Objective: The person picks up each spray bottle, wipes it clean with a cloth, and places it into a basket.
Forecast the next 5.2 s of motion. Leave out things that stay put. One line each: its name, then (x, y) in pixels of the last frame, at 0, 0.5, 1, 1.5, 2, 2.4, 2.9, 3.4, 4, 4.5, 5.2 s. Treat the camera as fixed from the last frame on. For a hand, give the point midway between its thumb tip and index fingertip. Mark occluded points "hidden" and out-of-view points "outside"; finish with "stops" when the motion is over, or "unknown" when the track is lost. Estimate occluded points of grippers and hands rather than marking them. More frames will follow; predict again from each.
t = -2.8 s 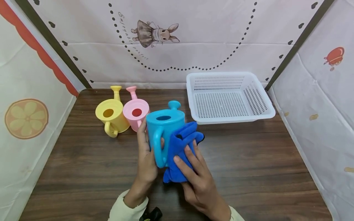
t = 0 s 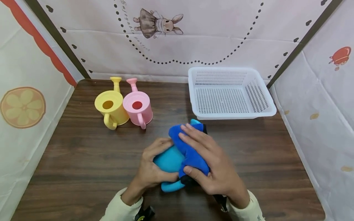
turquoise watering can: (173, 161) (170, 160) (171, 152) (167, 148) (164, 144) (172, 142) (166, 142) (173, 149) (180, 145) (167, 138) (174, 151)
blue cloth: (190, 151) (190, 151) (197, 146) (188, 151) (186, 143) (193, 141) (184, 156) (198, 134) (204, 139) (188, 154) (196, 138)
left hand: (172, 154) (166, 151) (157, 136) unknown
right hand: (174, 152) (174, 155) (186, 146) (178, 148) (177, 138) (184, 134) (174, 143) (189, 128) (195, 134) (183, 143) (186, 132)

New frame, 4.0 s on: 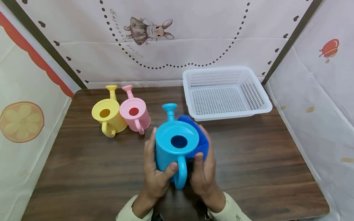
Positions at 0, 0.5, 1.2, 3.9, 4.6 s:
turquoise watering can: (176, 147) (163, 142) (171, 154) (172, 170) hidden
blue cloth: (200, 140) (185, 156) (192, 139) (210, 130) hidden
left hand: (158, 141) (146, 138) (153, 141) (150, 148) unknown
right hand: (190, 136) (179, 145) (181, 135) (207, 121) unknown

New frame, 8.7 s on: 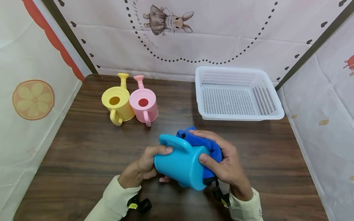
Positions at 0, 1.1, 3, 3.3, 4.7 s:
turquoise watering can: hidden (191, 147) (226, 98) (224, 96) (224, 96)
pink watering can: (144, 106) (144, 106) (144, 106) (152, 116) (162, 145)
blue cloth: hidden (221, 149) (213, 169) (207, 167) (173, 153)

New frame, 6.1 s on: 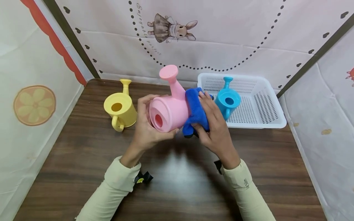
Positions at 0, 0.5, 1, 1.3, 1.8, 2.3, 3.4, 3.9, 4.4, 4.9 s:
pink watering can: (170, 113) (171, 113) (176, 117) (182, 117) (183, 116) (186, 116) (177, 137) (173, 136) (174, 140) (176, 122)
blue cloth: (196, 112) (198, 111) (206, 116) (210, 118) (211, 117) (216, 119) (196, 133) (194, 131) (193, 129) (193, 128)
left hand: (161, 114) (165, 110) (165, 117) (166, 114) (168, 116) (166, 109) (170, 127) (170, 128) (168, 130) (172, 122)
right hand: (185, 113) (186, 112) (194, 112) (199, 116) (204, 114) (208, 121) (191, 137) unknown

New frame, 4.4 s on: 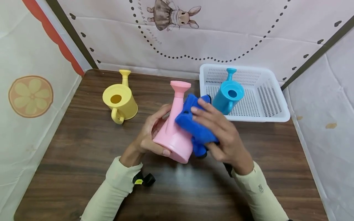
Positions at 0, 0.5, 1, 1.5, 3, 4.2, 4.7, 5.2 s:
pink watering can: (176, 135) (178, 116) (175, 117) (178, 135) (189, 173) (186, 124) (183, 125) (175, 136)
blue cloth: (196, 124) (196, 123) (200, 119) hidden (214, 133) (214, 129) (184, 151) (189, 134)
left hand: (170, 125) (173, 116) (175, 119) (175, 137) (182, 169) (174, 128) (172, 112) (168, 115)
right hand: (190, 131) (187, 109) (190, 106) unknown

